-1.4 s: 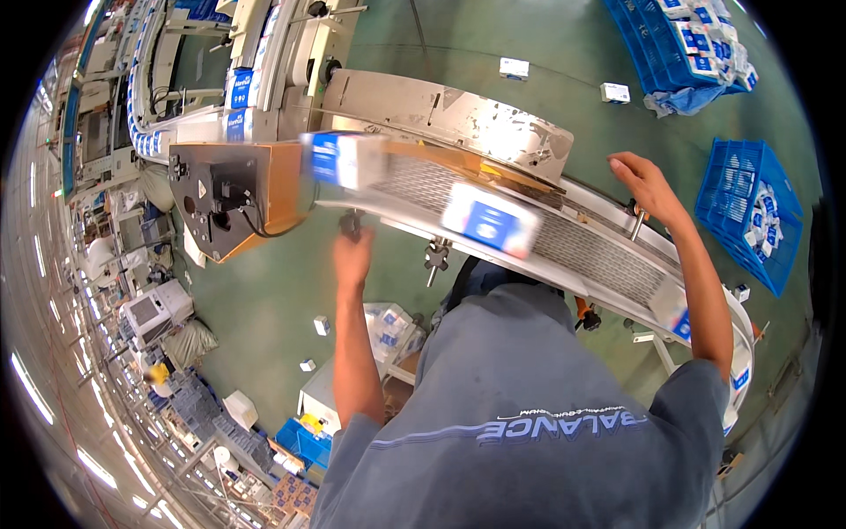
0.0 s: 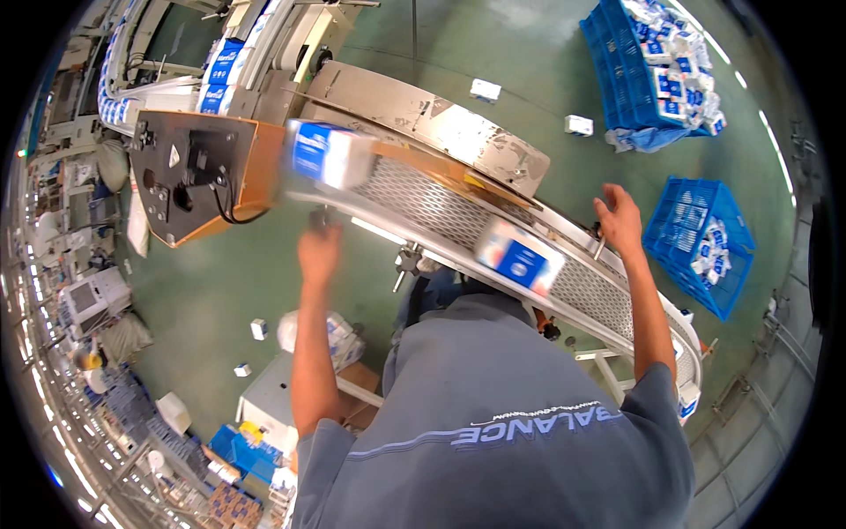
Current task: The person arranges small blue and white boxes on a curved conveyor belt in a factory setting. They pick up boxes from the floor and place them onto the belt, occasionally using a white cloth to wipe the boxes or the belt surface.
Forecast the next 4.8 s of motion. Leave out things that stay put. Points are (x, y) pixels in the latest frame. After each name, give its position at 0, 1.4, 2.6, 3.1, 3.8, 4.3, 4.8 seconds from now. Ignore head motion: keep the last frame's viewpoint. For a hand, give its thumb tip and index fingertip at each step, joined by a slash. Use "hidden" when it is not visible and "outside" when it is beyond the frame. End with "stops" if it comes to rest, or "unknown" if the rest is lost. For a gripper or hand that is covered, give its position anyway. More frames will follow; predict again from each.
pink and teal tissue pack: hidden (378, 209) (378, 209) (384, 201) (385, 200) (372, 203) (343, 211)
left hand: (337, 223)/(331, 237) (373, 239)/(367, 237) (390, 201)/(388, 193) (391, 190)/(384, 185) (390, 193)/(384, 187) (367, 206)/(364, 204) (368, 148)/(351, 146)
right hand: (602, 195)/(604, 192) (511, 110)/(510, 98) (420, 215)/(413, 212) (385, 200)/(383, 193) (391, 207)/(389, 198) (389, 213)/(389, 205) (391, 216)/(391, 206)

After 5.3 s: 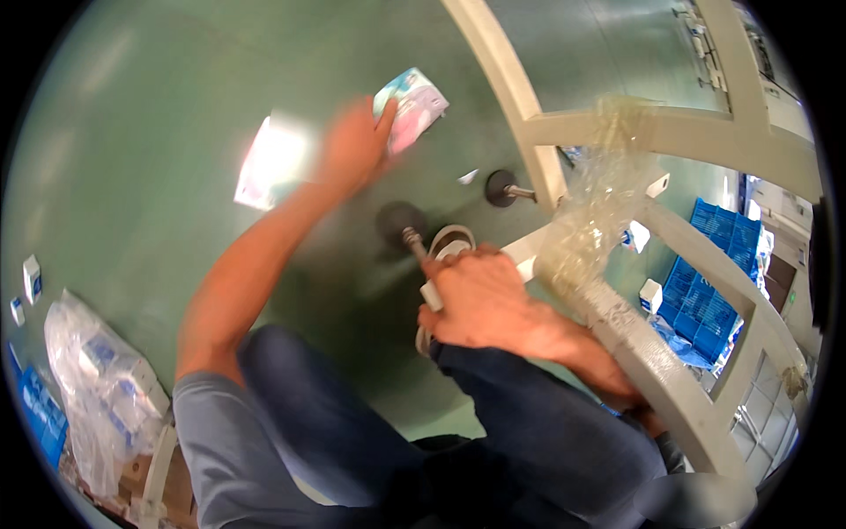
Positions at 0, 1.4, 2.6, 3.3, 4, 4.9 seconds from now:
pink and teal tissue pack: (274, 163) (296, 171) (317, 264) (295, 251) hidden hidden
pink and teal tissue pack: (410, 108) (380, 234) stops
left hand: (395, 148)/(396, 104) (307, 199)/(279, 153) (316, 264)/(304, 230) (303, 284)/(288, 245) (325, 282)/(303, 237) outside
right hand: (432, 310)/(430, 254) (434, 307)/(442, 283) (432, 307)/(449, 286) (430, 331)/(421, 275) (514, 433)/(543, 405) outside

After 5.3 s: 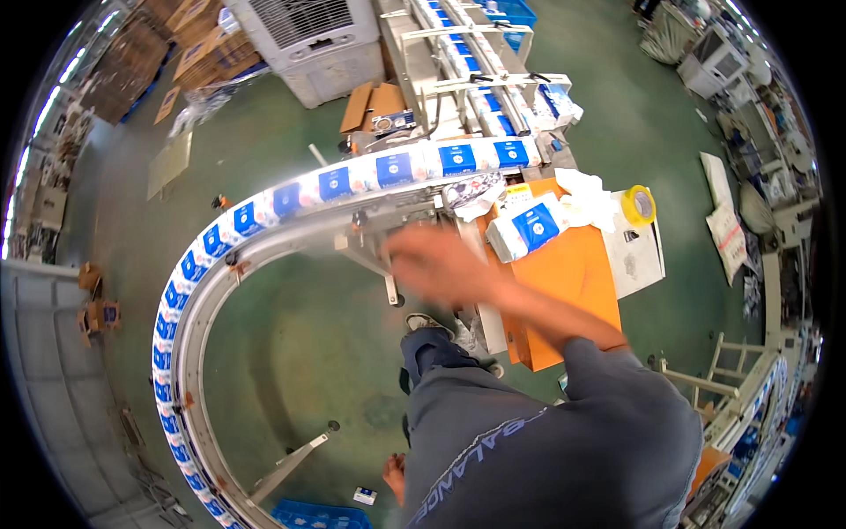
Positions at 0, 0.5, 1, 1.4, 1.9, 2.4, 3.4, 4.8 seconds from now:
white cloth: (586, 201) (586, 201) (581, 205) (609, 267) (505, 372) (484, 337) (497, 365) (481, 344)
left hand: (391, 455)/(397, 453) (315, 385)/(317, 384) (290, 330)/(293, 331) (397, 301)/(404, 290) (495, 373)/(505, 356) (497, 178)/(495, 144) (461, 184)/(462, 168) (450, 189)/(459, 151)
right hand: (403, 275)/(392, 259) (390, 312)/(387, 301) (600, 234)/(590, 198) (606, 273)/(616, 271) (499, 384)/(518, 355) (479, 351)/(493, 330) (486, 371)/(500, 359) (471, 348)/(487, 342)

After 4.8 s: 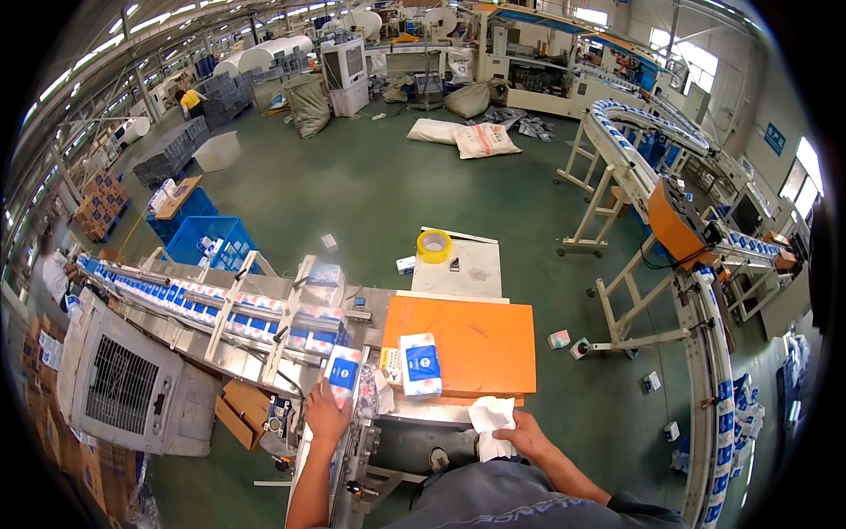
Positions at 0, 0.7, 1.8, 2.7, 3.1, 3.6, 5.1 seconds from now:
white cloth: (493, 426) (498, 435) (531, 412) (656, 388) (706, 510) (705, 500) hidden
left hand: (352, 403)/(323, 379) (347, 415)/(315, 395) (343, 378)/(332, 370) (648, 378)/(642, 369) (715, 408)/(732, 393) (721, 417)/(727, 416) unknown
right hand: (494, 435)/(493, 420) (499, 444)/(497, 431) (529, 430)/(531, 417) (656, 399)/(656, 392) (716, 497)/(710, 504) (710, 493)/(718, 487) unknown

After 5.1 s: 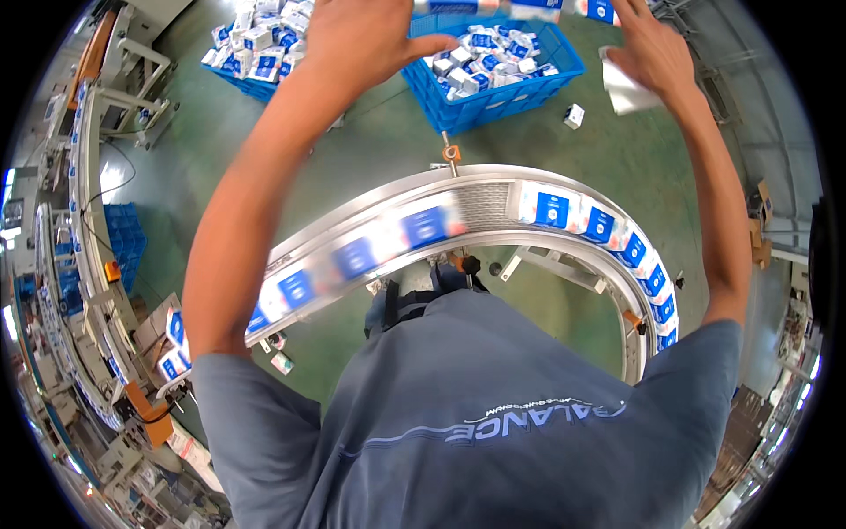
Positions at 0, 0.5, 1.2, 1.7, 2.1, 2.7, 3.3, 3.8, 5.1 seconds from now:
white cloth: (627, 85) (529, 253) (593, 101) (523, 256) (576, 213) (582, 258) (612, 198) (566, 256) outside
row of blue and white packs: hidden (400, 240) (464, 8) hidden hidden hidden hidden hidden hidden
row of blue and white packs: hidden hidden hidden (416, 232) (435, 175) hidden hidden hidden hidden
row of blue and white packs: hidden hidden hidden hidden hidden (458, 222) (474, 162) hidden hidden
left hand: (420, 45)/outside (356, 281)/(329, 237) (360, 73)/(326, 13) (371, 274)/(339, 232) (357, 211)/(322, 168) (385, 260)/(361, 212) (377, 195)/(359, 151) (369, 200)/(348, 173) (558, 379)/(571, 369)
right hand: (609, 62)/(597, 6) (514, 228)/(493, 182) (576, 82)/(549, 34) (512, 228)/(490, 182) (569, 146)/(548, 111) (570, 233)/(564, 187) (597, 138)/(587, 104) (553, 229)/(536, 182) outside

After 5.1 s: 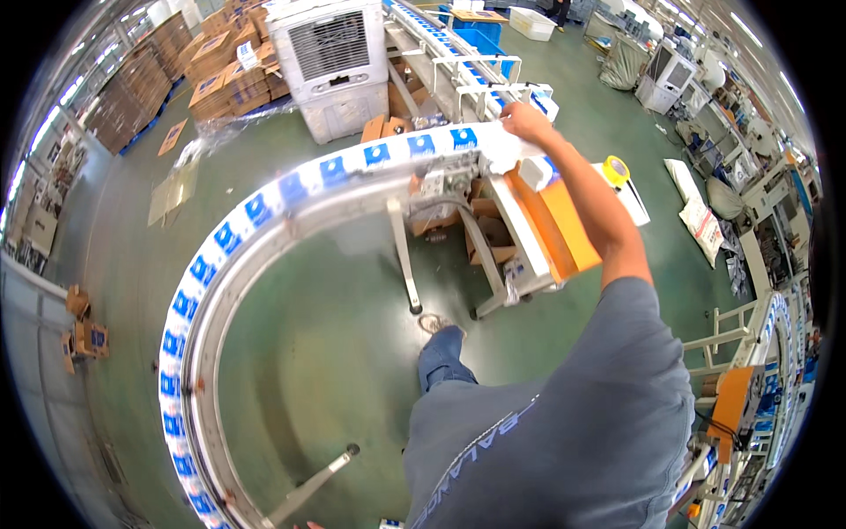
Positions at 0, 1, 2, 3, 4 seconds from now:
white cloth: (501, 151) (551, 144) (521, 287) (508, 295) (507, 141)
left hand: (309, 518)/(298, 521) (338, 225)/(332, 217) (431, 161)/(425, 133) (389, 171)/(379, 152) (398, 173)/(390, 149)
right hand: (511, 122)/(509, 119) (541, 118)/(534, 118) (537, 265)/(526, 261) (517, 271)/(514, 269) (508, 120)/(516, 119)

